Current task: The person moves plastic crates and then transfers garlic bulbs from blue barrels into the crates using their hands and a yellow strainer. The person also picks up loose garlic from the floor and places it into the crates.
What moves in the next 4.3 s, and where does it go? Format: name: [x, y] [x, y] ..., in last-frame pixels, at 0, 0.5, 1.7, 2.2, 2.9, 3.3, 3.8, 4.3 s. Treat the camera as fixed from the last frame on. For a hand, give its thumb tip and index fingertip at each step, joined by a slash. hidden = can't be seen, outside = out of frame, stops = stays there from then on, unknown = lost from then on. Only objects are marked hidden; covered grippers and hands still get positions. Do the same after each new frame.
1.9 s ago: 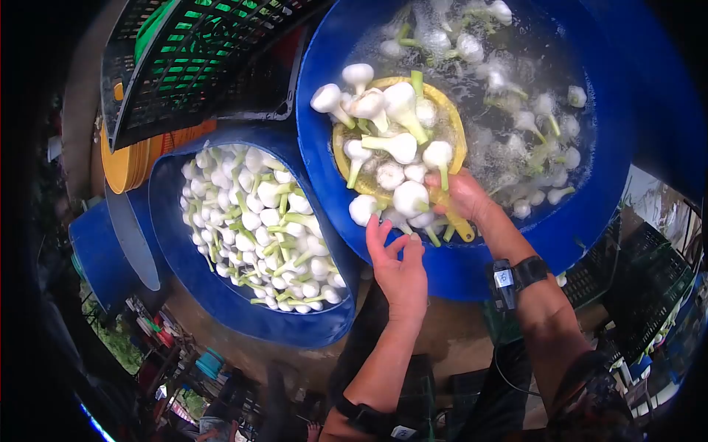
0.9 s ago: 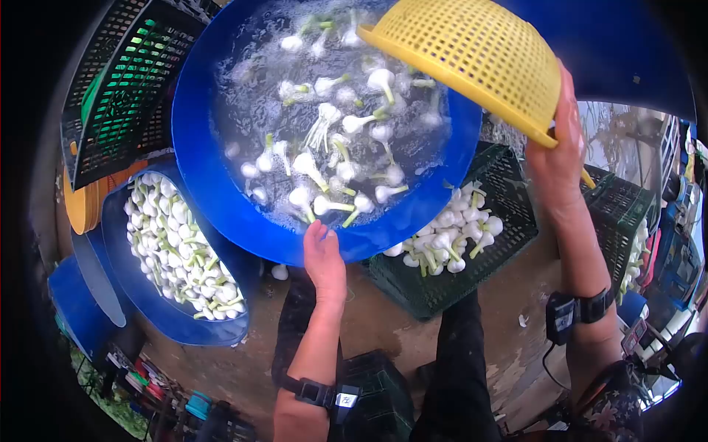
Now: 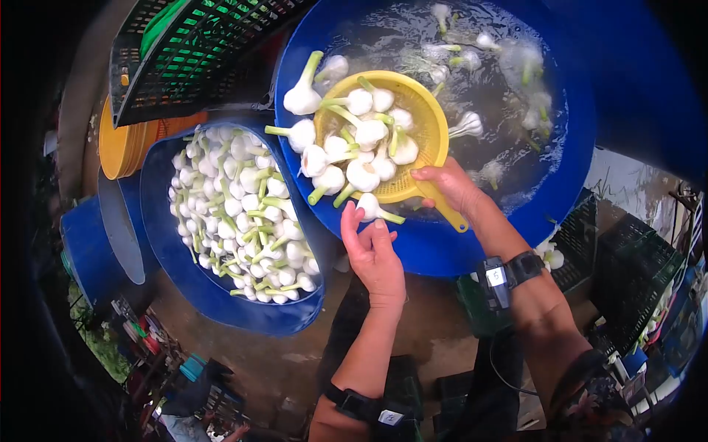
yellow plastic strainer: [382, 137] [609, 271] [185, 206] [261, 206] [214, 252] [528, 338] [618, 340] [203, 176]
left hand: [377, 223]/[349, 205] [480, 327]/[469, 304] [204, 308]/[199, 298] [209, 243]/[233, 241] [188, 280]/[195, 265] [479, 366]/[480, 336] [252, 289]/[248, 271] [197, 221]/[189, 212]
right hand: [414, 173]/[409, 165] [620, 310]/[645, 281] [225, 214]/[195, 174] [279, 214]/[284, 201] [238, 292]/[242, 270] [507, 381]/[517, 368] [585, 379]/[608, 379] [228, 184]/[214, 158]

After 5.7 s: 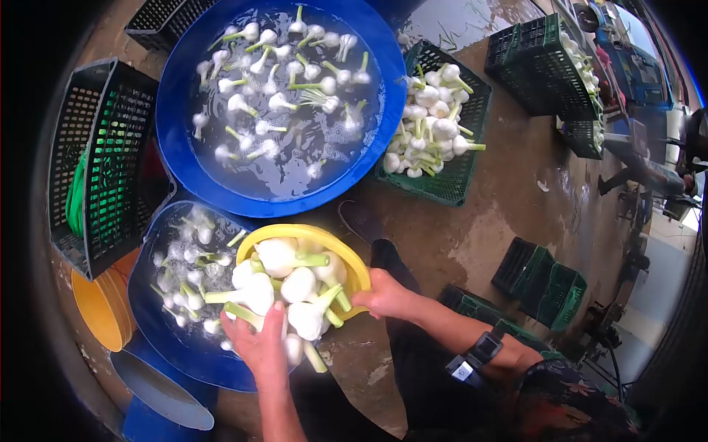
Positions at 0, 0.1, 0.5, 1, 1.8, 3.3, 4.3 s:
yellow plastic strainer: [303, 274] [366, 240] [492, 120] [199, 247] [250, 293] [223, 335] [223, 335]
left hand: [276, 309]/[252, 296] [356, 263]/[330, 246] [394, 224]/[379, 202] [234, 351]/[237, 360] [221, 331]/[226, 322] [292, 388]/[301, 379] [397, 189]/[400, 191]
right hand: [355, 299]/[344, 277] [429, 268]/[417, 247] [518, 155]/[534, 126] [211, 263]/[183, 243] [262, 320]/[261, 315] [427, 354]/[411, 326] [478, 75]/[478, 65]

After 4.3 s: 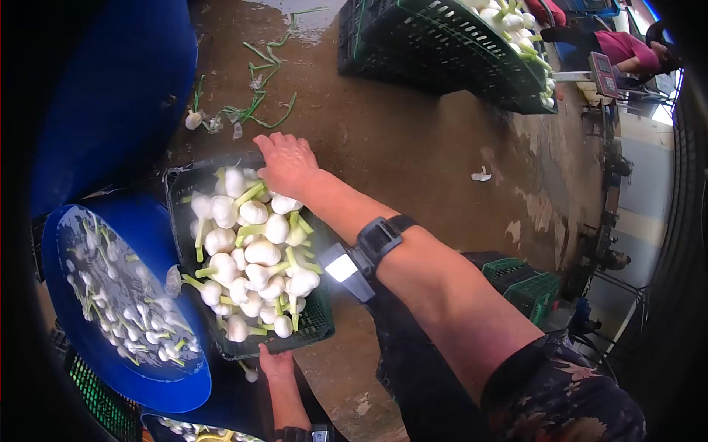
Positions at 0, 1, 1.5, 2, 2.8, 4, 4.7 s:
dark plastic crate with green netting: [252, 256] [476, 174] [485, 176] stops
dark plastic crate with green netting: hidden [542, 291] [542, 291] [540, 296] [536, 307] [344, 361] [344, 361]
left hand: [258, 342]/[266, 335] [496, 153]/[488, 152] [430, 165]/[415, 161] unknown
right hand: [262, 170]/[261, 142] [539, 205]/[540, 204] [548, 306]/[551, 300] unknown

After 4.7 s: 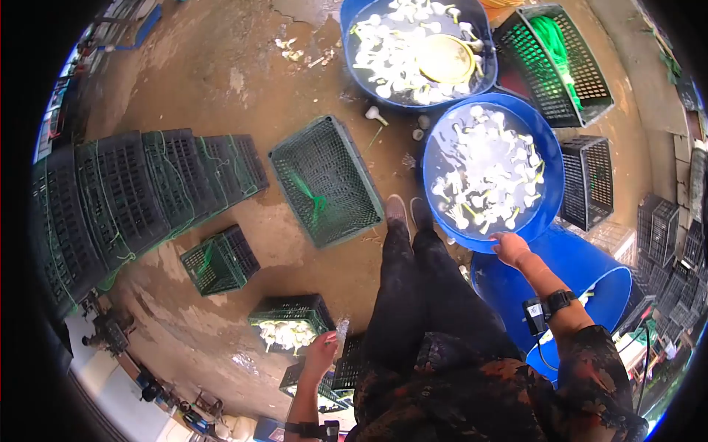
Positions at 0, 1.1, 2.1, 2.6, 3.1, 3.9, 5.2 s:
yellow plastic strainer: [445, 60] [445, 60] [445, 60] [445, 60] [445, 60] [413, 76] [468, 106]
garlic bulb with green stem: [373, 113] [373, 113] [373, 113] [373, 113] [369, 130] [312, 175] hidden
garlic bulb with green stem: [424, 122] [418, 122] [320, 171] [320, 171] [320, 171] [320, 171] hidden
white garlic bulb: [418, 135] [418, 135] [395, 135] hidden hidden [327, 181] hidden
left hand: [335, 341]/[332, 332] [356, 234]/[358, 232] [355, 227]/[356, 224] [360, 232]/[362, 230] [348, 234]/[350, 232] [330, 225]/[335, 227] [475, 66]/[489, 57]
right hand: [494, 248]/[492, 239] [414, 137]/[411, 124] [392, 137]/[394, 130] [376, 121]/[371, 105] [370, 129]/[366, 115] [410, 74]/[417, 67] [489, 128]/[496, 132]

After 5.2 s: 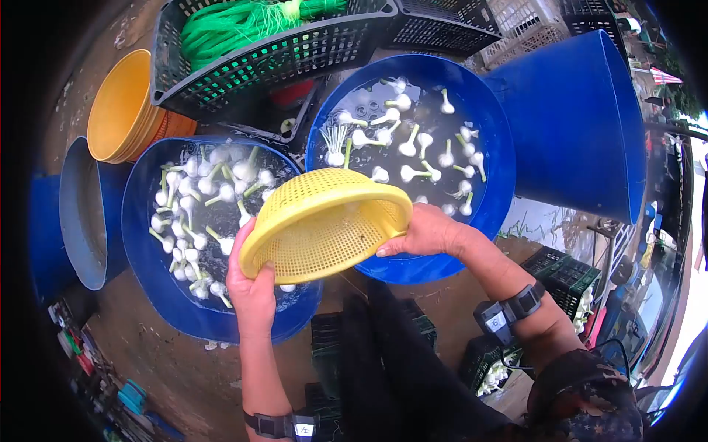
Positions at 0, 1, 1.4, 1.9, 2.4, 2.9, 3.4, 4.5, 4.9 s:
yellow plastic strainer: [326, 224] [385, 123] [362, 147] [475, 327] [506, 295] [453, 196] [376, 209] [414, 373] [508, 212]
left hand: [273, 268]/[248, 225] [328, 151]/[328, 121] [325, 154]/[330, 122] [329, 151]/[328, 125] [336, 158]/[334, 129] [335, 157]/[336, 129] [333, 157]/[335, 130] [335, 147]/[327, 129] [344, 157]/[338, 136]
right hand: [387, 248]/[387, 215] [397, 143]/[398, 146] [377, 177]/[370, 176] [465, 355]/[462, 354] [504, 323]/[511, 315] [472, 209]/[473, 208] [398, 228]/[397, 231] [425, 397]/[445, 389] [506, 248]/[517, 244]

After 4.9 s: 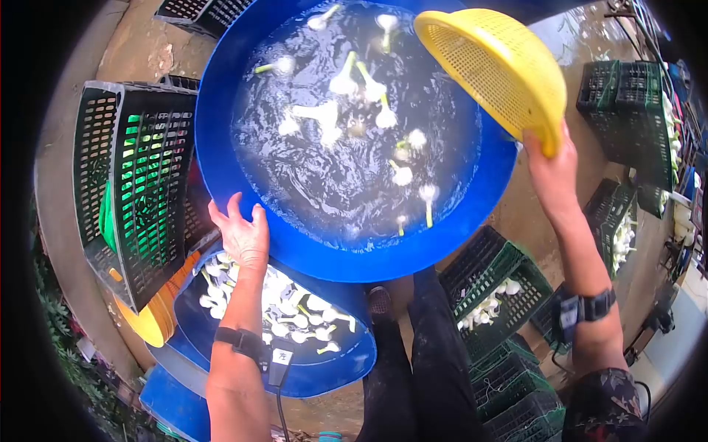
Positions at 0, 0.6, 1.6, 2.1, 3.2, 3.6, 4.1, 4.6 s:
yellow plastic strainer: [498, 75] [314, 107] [562, 305] [512, 71] [313, 181] [550, 255] [590, 164] [367, 28]
left hand: [257, 207]/[236, 195] [257, 208]/[235, 190] [247, 192]/[225, 185] [256, 198]/[230, 191] [246, 200]/[225, 191] [249, 195]/[226, 187] [251, 199]/[228, 192] [256, 204]/[231, 190]
right hand: [532, 137]/[547, 117] [341, 127]/[344, 128] [560, 344]/[568, 334] [555, 125]/[568, 100] [352, 205]/[349, 200] [552, 312]/[557, 300] [586, 234]/[597, 218] [378, 59]/[395, 51]

